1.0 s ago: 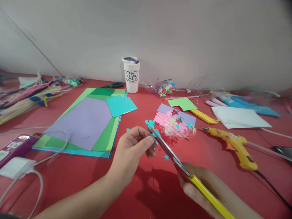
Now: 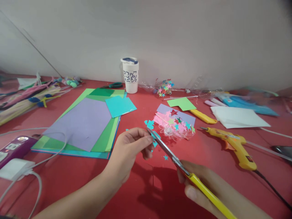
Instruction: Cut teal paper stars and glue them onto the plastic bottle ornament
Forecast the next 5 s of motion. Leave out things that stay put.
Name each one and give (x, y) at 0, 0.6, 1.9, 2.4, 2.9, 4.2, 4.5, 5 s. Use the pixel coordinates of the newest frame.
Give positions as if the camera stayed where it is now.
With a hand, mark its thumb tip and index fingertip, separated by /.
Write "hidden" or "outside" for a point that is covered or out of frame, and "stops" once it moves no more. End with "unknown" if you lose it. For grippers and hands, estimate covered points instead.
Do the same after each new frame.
scissors with yellow and red handles: (181, 167) (181, 168) (181, 166) (181, 167) (180, 167) (193, 156) (195, 152) (195, 155)
small teal paper star: (152, 136) (153, 137) (152, 136) (152, 136) (153, 136) (178, 173) (178, 169) (179, 168)
left hand: (153, 137)/(150, 145) (153, 137)/(150, 143) (154, 138)/(153, 144) (156, 140)/(152, 147) (155, 139)/(151, 146) (180, 177)/(174, 176) (182, 174)/(173, 171) (184, 171)/(174, 170)
right hand: (181, 184)/(186, 188) (175, 185)/(192, 193) (180, 186)/(184, 187) (182, 184)/(189, 191) (177, 179)/(189, 194) (175, 172)/(182, 178) (177, 165)/(181, 177) (174, 167)/(181, 178)

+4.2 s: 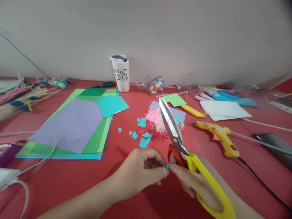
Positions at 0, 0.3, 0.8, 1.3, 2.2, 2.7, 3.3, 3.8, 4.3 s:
scissors with yellow and red handles: (182, 150) (184, 145) (184, 149) (171, 160) (169, 163) stops
small teal paper star: (167, 167) (167, 163) (168, 162) (138, 127) (139, 131) stops
left hand: (169, 171)/(163, 170) (170, 168)/(163, 166) (172, 164)/(163, 164) (138, 129)/(136, 133) (140, 131)/(135, 138) stops
right hand: (165, 166)/(172, 171) (167, 160)/(171, 170) (164, 162)/(171, 172) (167, 180)/(178, 184) (158, 177)/(180, 180) (160, 176)/(180, 181) (170, 183)/(178, 190) (167, 175)/(175, 185) (169, 177)/(177, 184)

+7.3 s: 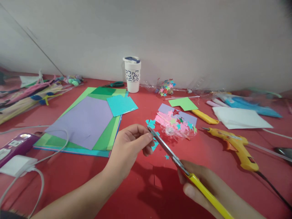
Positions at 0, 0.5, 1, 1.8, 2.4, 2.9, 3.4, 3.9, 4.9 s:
scissors with yellow and red handles: (182, 167) (182, 166) (180, 167) (181, 168) (197, 150) (201, 151) (187, 154) (164, 174) (175, 179)
small teal paper star: (152, 134) (155, 136) (155, 135) (155, 135) (176, 164) (182, 170) (147, 129) (149, 131) (187, 154)
left hand: (153, 134)/(151, 140) (156, 136)/(153, 141) (156, 137)/(151, 143) (156, 137)/(151, 143) (179, 166)/(173, 168) (187, 170)/(179, 171) (149, 133)/(144, 134) (150, 132)/(146, 134) (181, 157)/(185, 159)
right hand: (181, 184)/(189, 189) (180, 182)/(189, 188) (177, 181)/(195, 190) (172, 178)/(191, 189) (178, 163)/(182, 170) (182, 163)/(184, 174) (186, 161)/(196, 165) (178, 185)/(173, 177) (193, 153)/(196, 158)

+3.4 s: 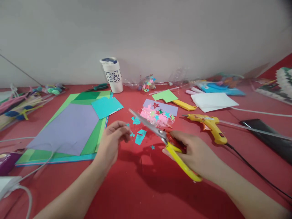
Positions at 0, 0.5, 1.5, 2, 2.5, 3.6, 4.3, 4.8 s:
scissors with yellow and red handles: (165, 141) (151, 164) (156, 168) stops
small teal paper star: (128, 125) (131, 127) (165, 141) (164, 136) hidden hidden hidden hidden
clear plastic ornament with stars: (159, 119) (159, 119) (159, 119) (159, 119) (158, 118) (150, 125) (152, 127) (152, 127)
left hand: (130, 129)/(126, 130) (132, 128)/(129, 130) (162, 145)/(164, 145) (165, 134)/(166, 143) (149, 121)/(147, 126) (144, 106)/(142, 108) (152, 131)/(153, 135) (159, 141)/(162, 147)
right hand: (165, 147)/(174, 149) (164, 170)/(159, 164) (170, 139)/(172, 142) (174, 139)/(168, 147) (184, 116)/(178, 117) (174, 131)/(172, 130) (169, 134)/(168, 136) (164, 141)/(169, 145)

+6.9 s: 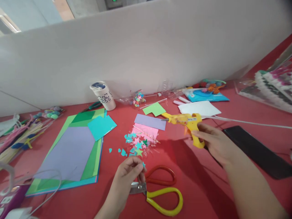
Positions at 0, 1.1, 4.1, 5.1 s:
yellow hot glue gun: (191, 123) (168, 150) (177, 158) (171, 166)
left hand: (143, 163)/(142, 169) (159, 167)/(154, 167) (136, 157)/(139, 162) (140, 169)/(138, 172)
right hand: (191, 130)/(188, 130) (160, 159)/(159, 159) (176, 174)/(171, 168) (175, 175)/(188, 175)

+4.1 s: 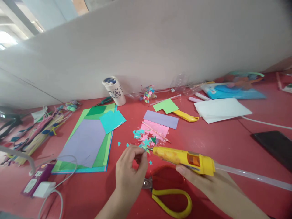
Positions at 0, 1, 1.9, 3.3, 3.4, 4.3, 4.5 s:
clear plastic ornament with stars: (148, 141) (147, 147) (152, 144) (147, 139) stops
yellow hot glue gun: (188, 160) (181, 167) (164, 151) stops
left hand: (143, 153)/(146, 159) (146, 166)/(144, 169) (163, 181)/(162, 185) (147, 153)/(149, 147) (146, 153)/(148, 145) (146, 154)/(150, 153) (146, 155)/(151, 154)
right hand: (186, 177)/(180, 170) (184, 178)/(200, 180) (174, 176)/(172, 183) (160, 149)/(161, 155) (160, 150)/(161, 155) (157, 152)/(158, 157) (157, 155)/(157, 159)

